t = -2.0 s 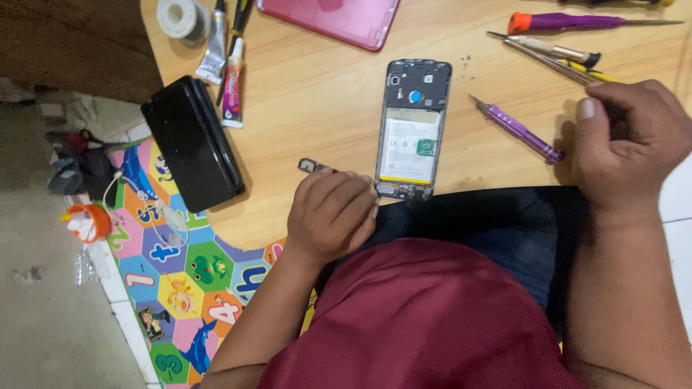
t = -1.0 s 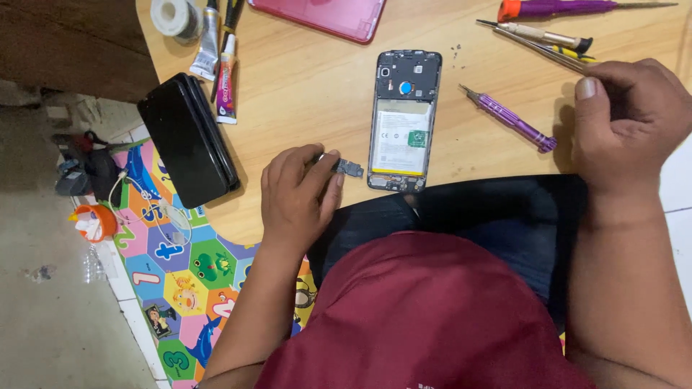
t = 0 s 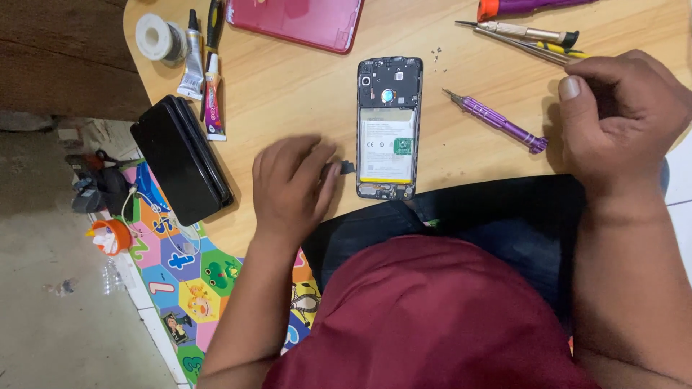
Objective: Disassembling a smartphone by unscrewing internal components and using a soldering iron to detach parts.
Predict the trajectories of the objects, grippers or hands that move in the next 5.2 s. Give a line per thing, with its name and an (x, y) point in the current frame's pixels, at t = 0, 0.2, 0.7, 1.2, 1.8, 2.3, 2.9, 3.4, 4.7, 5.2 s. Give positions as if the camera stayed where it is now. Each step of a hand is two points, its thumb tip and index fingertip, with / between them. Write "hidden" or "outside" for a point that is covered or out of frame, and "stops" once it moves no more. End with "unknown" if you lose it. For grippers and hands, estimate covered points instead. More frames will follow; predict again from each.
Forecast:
black plastic motherboard cover: (389, 83) (389, 83) (395, 85) (396, 87) (390, 87) (355, 61) (304, 69) (296, 69) (299, 102) (299, 102)
left hand: (337, 162)/(331, 143) (364, 119)/(367, 77) (374, 104)/(391, 61) (380, 107)/(406, 56) (368, 107)/(410, 45) (334, 94)/(356, 10) (264, 77)/(316, 52) (273, 92)/(296, 51) (361, 166)/(353, 133) (364, 187)/(353, 154)
right hand: (571, 82)/(574, 68) (571, 81)/(576, 69) (574, 78)/(576, 72) (572, 77)/(572, 73) (572, 78)/(573, 72) (572, 75)/(572, 71) (576, 71)/(577, 66) (579, 73)/(578, 67) (585, 76)/(584, 70) (582, 79)/(582, 72)

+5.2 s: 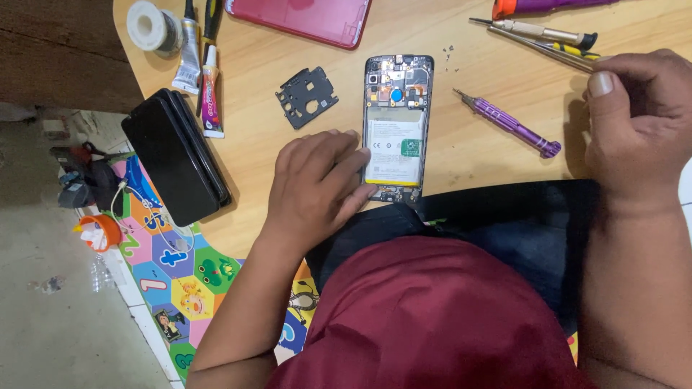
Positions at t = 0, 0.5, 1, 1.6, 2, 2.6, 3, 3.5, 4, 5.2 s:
left hand: (374, 186)/(365, 152) (354, 181)/(348, 148) (371, 184)/(382, 136) (365, 178)/(386, 135) (375, 176)/(390, 123) (383, 164)/(412, 105) (379, 169)/(411, 102) (390, 149)/(424, 102) (397, 151)/(421, 111) (373, 144)/(369, 116)
right hand: (605, 77)/(605, 69) (607, 76)/(610, 66) (518, 134)/(523, 144) (413, 201)/(407, 197) (412, 200)/(407, 196) (416, 200)/(409, 195) (418, 201)/(409, 195) (421, 199)/(411, 196) (422, 199)/(414, 197) (406, 207)/(403, 204)

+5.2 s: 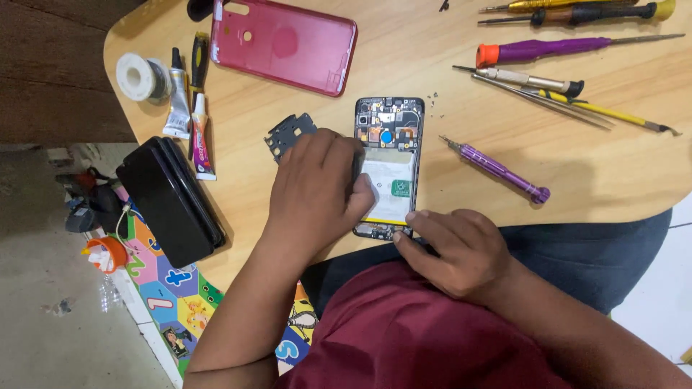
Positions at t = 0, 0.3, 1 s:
left hand: (364, 177)/(359, 148) (364, 173)/(366, 147) (368, 247)/(365, 232)

